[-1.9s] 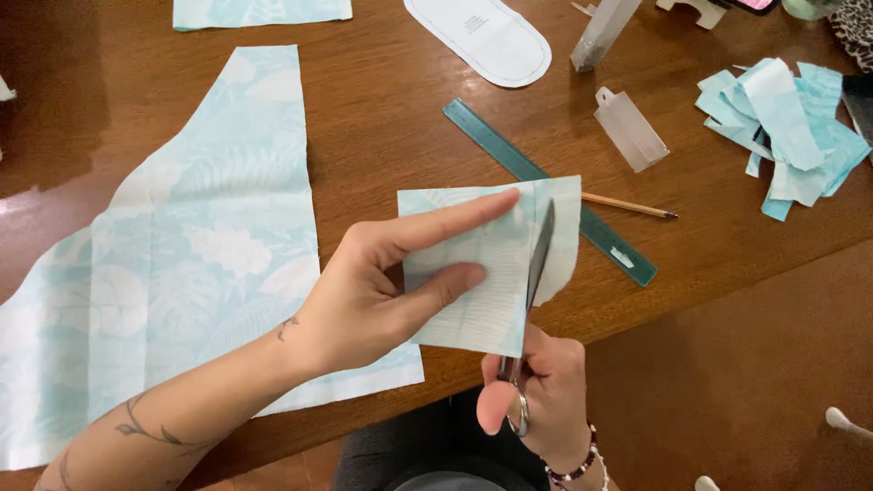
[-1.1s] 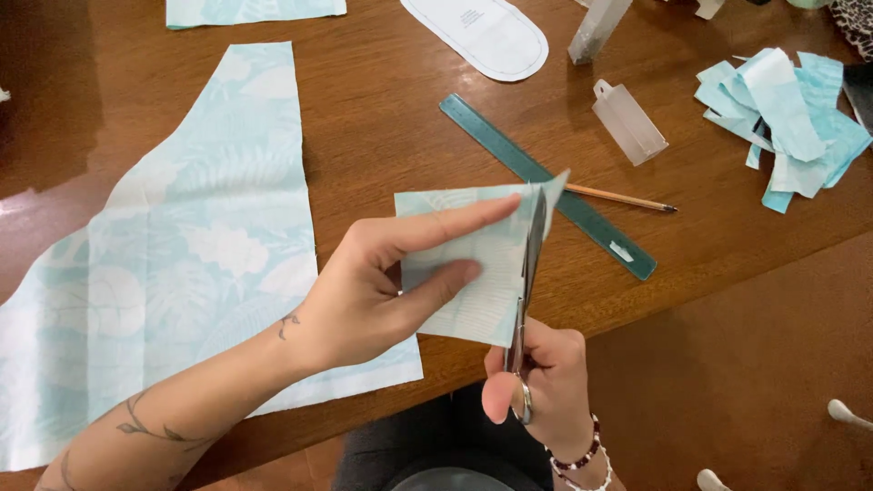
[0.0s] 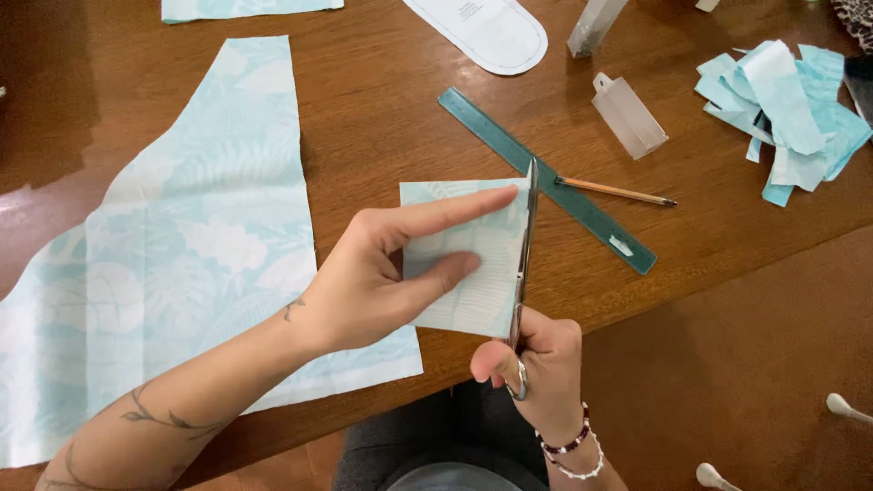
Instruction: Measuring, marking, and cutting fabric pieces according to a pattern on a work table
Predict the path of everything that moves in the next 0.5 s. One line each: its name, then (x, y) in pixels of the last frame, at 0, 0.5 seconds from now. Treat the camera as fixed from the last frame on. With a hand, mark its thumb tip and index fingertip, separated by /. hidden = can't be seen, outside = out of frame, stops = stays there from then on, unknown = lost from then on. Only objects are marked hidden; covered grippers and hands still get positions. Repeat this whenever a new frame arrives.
metal scissors: (520, 280) (620, 242)
small light blue fabric rectangle: (461, 254) (429, 220)
left hand: (472, 260)/(508, 197) (442, 210)/(465, 191)
right hand: (469, 345)/(490, 375) (522, 273)/(542, 289)

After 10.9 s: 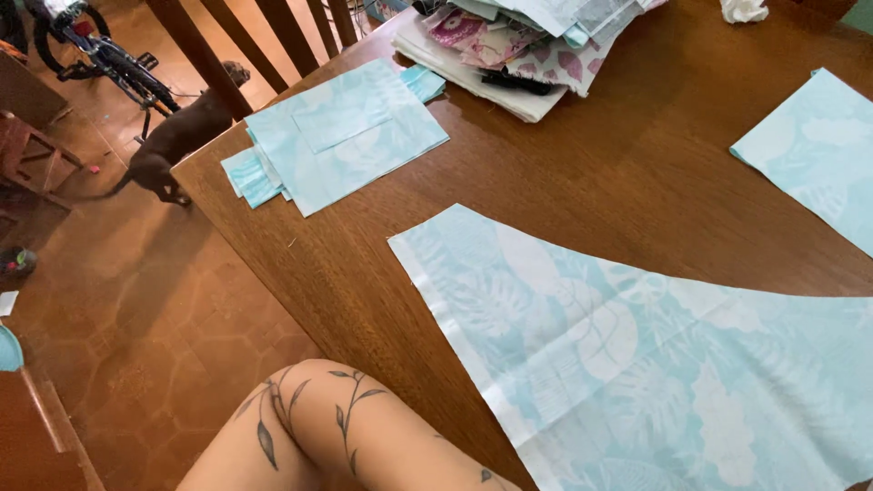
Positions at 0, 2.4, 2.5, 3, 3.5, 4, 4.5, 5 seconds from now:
large irregular leaf-print fabric: (668, 382) (668, 382) (668, 382) (650, 362) (648, 353) (663, 367) (657, 366) (656, 359)

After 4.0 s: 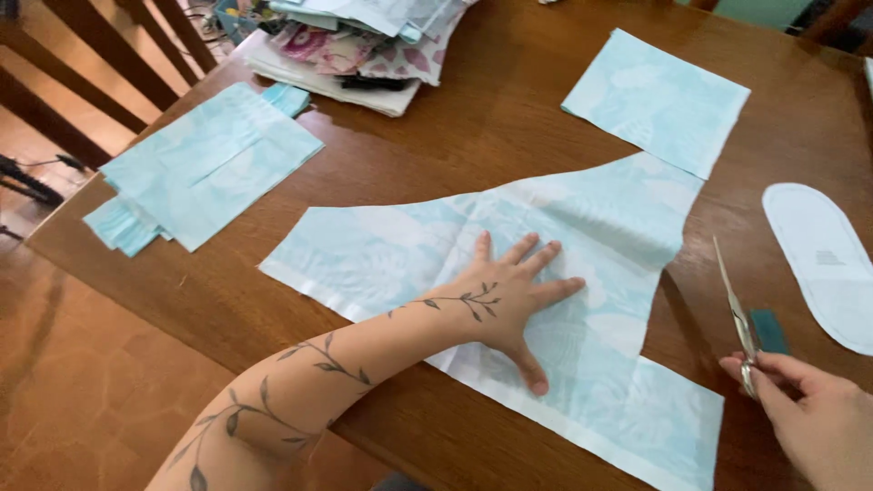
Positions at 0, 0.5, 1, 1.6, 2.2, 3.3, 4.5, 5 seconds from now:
metal scissors: (741, 325) (798, 317) (774, 309) (762, 309) (764, 318) (758, 307) (776, 326) (776, 326)
large irregular leaf-print fabric: (539, 286) (535, 288) (535, 283) (536, 285) (534, 284) (536, 290) (528, 352) (524, 340)
left hand: (539, 400)/(583, 280) (543, 399)/(587, 278) (546, 398)/(589, 278) (549, 400)/(589, 278) (548, 399)/(591, 278) (543, 377)/(575, 263) (418, 353)/(409, 367) (459, 384)/(464, 285)
right hand: (752, 368)/(741, 357) (782, 353)/(780, 351) (797, 360)/(783, 357) (787, 353)/(792, 339) (787, 356)/(791, 341) (776, 347)/(781, 334) (621, 406)/(616, 386) (628, 393)/(627, 375)

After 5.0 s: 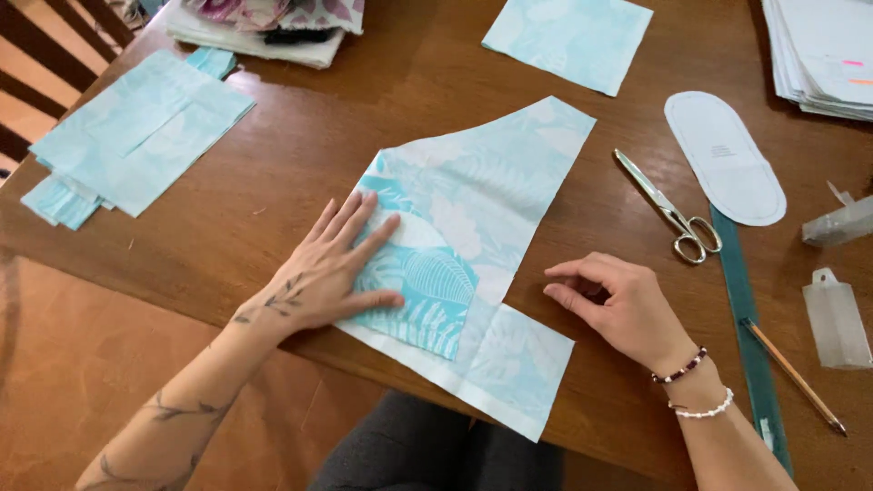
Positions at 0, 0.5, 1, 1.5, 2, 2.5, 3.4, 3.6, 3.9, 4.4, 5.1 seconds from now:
large irregular leaf-print fabric: (457, 259) (443, 261) (448, 270) (414, 281) (435, 289) (442, 290) (453, 306) (453, 306) (395, 261) (393, 189) (387, 74)
pale blue fabric square: (570, 35) (570, 35) (570, 35) (570, 35) (570, 35) (570, 35) (570, 35) (570, 35) (570, 35) (555, 32) outside
left hand: (403, 305)/(397, 219) (378, 222)/(384, 178) (309, 331)/(366, 210) (336, 195)/(346, 176) (458, 253)/(482, 216) (495, 258)/(507, 188) (477, 246)/(488, 206) (431, 239)/(442, 211) (420, 311)/(442, 262) (441, 220)/(478, 145) (485, 132)/(398, 92)
right hand: (550, 290)/(548, 275) (550, 166)/(571, 149) (527, 168)/(573, 109) (458, 359)/(446, 294) (545, 374)/(580, 310) (551, 366)/(582, 348) (425, 407)/(454, 345) (405, 411)/(435, 350) (408, 384)/(413, 301) (585, 32)/(679, 3) (666, 45)/(648, 64)

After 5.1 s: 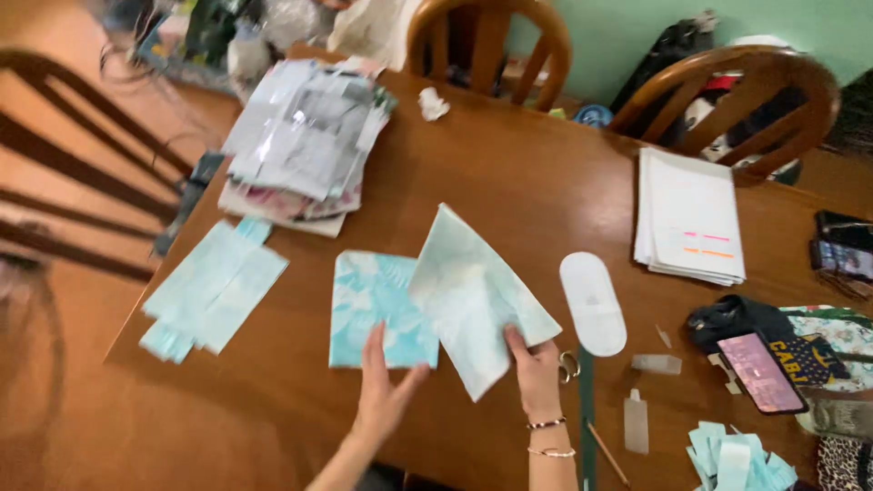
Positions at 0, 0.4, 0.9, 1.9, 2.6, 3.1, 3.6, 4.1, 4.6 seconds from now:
large irregular leaf-print fabric: (382, 311) (382, 311) (382, 311) (382, 311) (382, 311) (382, 311) (396, 306) (396, 236) (300, 101)
pale blue fabric square: (475, 297) (413, 351) (388, 308) (387, 309) (387, 309) (387, 309) (394, 314) (389, 248) (300, 106)
stack of leaf-print fabric rectangles: hidden hidden hidden (321, 155) (362, 147) (512, 368) (516, 385) stops
printed paper pattern sheets: (311, 130) (311, 130) (311, 130) (292, 95) (266, 86) (302, 128) stops
left hand: (423, 366)/(381, 324) (369, 347)/(371, 342) (331, 300)/(327, 284) (262, 113)/(268, 124) (244, 94)/(243, 112) (339, 266)/(333, 241) (366, 329)/(360, 325) (353, 232)/(347, 247) (250, 89)/(257, 91)
right hand: (510, 328)/(510, 317) (469, 337)/(477, 346) (427, 303)/(453, 291) (348, 192)/(361, 196) (389, 185)/(394, 176) (523, 429)/(538, 423) (403, 364)/(415, 342) (387, 396)/(385, 388) (380, 391)/(376, 385)

